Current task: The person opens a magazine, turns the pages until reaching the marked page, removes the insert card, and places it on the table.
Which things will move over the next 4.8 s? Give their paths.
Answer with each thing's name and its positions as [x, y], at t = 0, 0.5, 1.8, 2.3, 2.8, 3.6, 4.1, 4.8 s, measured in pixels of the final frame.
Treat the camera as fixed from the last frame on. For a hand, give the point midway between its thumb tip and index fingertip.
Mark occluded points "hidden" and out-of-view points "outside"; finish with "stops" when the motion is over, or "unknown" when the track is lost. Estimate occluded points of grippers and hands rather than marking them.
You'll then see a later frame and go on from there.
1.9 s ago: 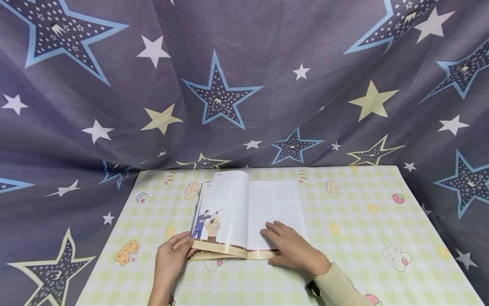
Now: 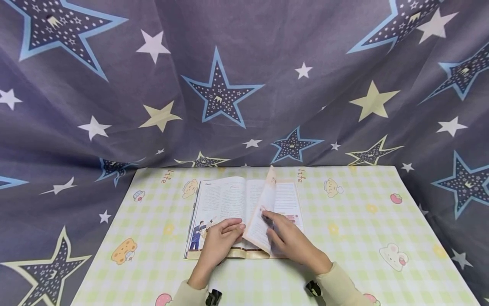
left hand: [237, 222] [235, 230] [190, 231] [195, 229] [208, 225] [235, 223] [210, 228] [180, 233]
right hand: [259, 219] [256, 222] [262, 243] [284, 220] [277, 213] [255, 223] [255, 229] [250, 244]

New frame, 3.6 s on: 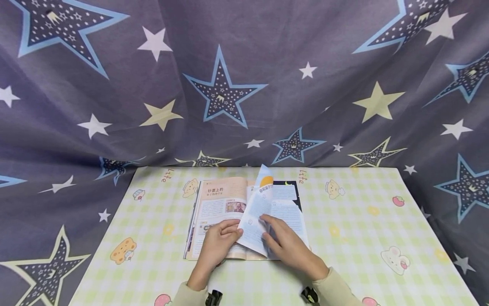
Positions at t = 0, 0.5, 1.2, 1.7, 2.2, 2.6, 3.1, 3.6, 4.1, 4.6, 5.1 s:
left hand: [236, 224] [210, 229] [180, 233] [182, 231] [195, 229] [216, 224] [236, 228] [197, 232] [185, 233] [186, 230] [190, 229]
right hand: [256, 224] [256, 230] [251, 245] [266, 240] [281, 217] [264, 220] [253, 223] [253, 242] [254, 247] [269, 242] [283, 217]

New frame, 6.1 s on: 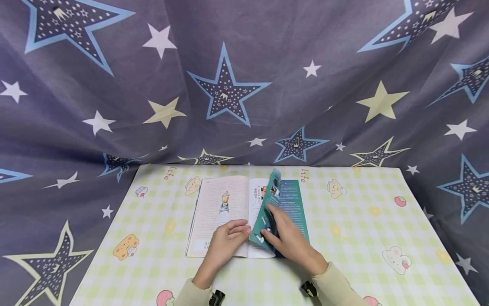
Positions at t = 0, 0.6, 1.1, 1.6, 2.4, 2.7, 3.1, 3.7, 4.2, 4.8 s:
left hand: [242, 225] [227, 228] [186, 231] [183, 227] [208, 222] [226, 221] [237, 226] [197, 228] [185, 228] [191, 226]
right hand: [258, 216] [259, 220] [253, 242] [264, 242] [276, 214] [262, 217] [254, 222] [254, 239] [256, 243] [281, 234]

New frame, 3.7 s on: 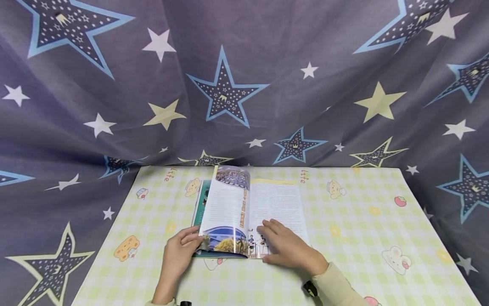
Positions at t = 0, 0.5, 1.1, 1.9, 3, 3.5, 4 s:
left hand: [197, 229] [185, 228] [191, 227] [219, 222] [199, 230] [184, 232] [185, 228]
right hand: [254, 240] [256, 243] [280, 234] [269, 219] [253, 237] [254, 243] [271, 240]

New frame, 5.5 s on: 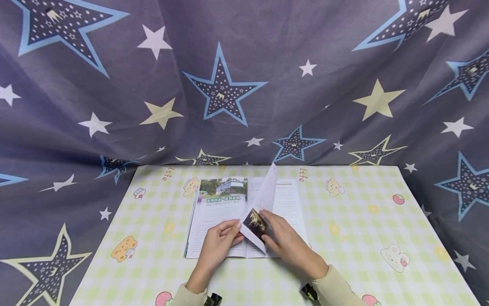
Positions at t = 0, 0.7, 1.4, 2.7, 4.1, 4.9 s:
left hand: [235, 223] [196, 228] [185, 226] [222, 221] [194, 228] [188, 225]
right hand: [255, 222] [252, 231] [255, 243] [271, 214] [250, 243] [271, 237]

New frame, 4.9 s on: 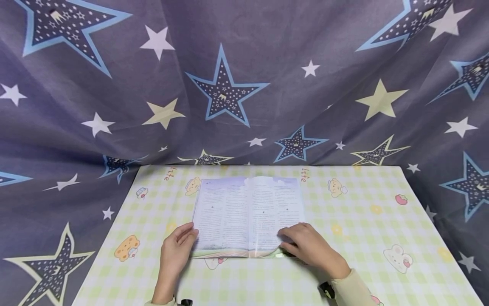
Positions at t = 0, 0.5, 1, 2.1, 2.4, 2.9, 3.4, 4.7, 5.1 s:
left hand: [190, 225] [200, 223] [222, 221] [209, 228] [185, 229] [187, 227] [190, 225] [241, 226] [243, 230]
right hand: [273, 237] [286, 215] [264, 220] [255, 231] [251, 242] [257, 243] [279, 225] [257, 220] [258, 220]

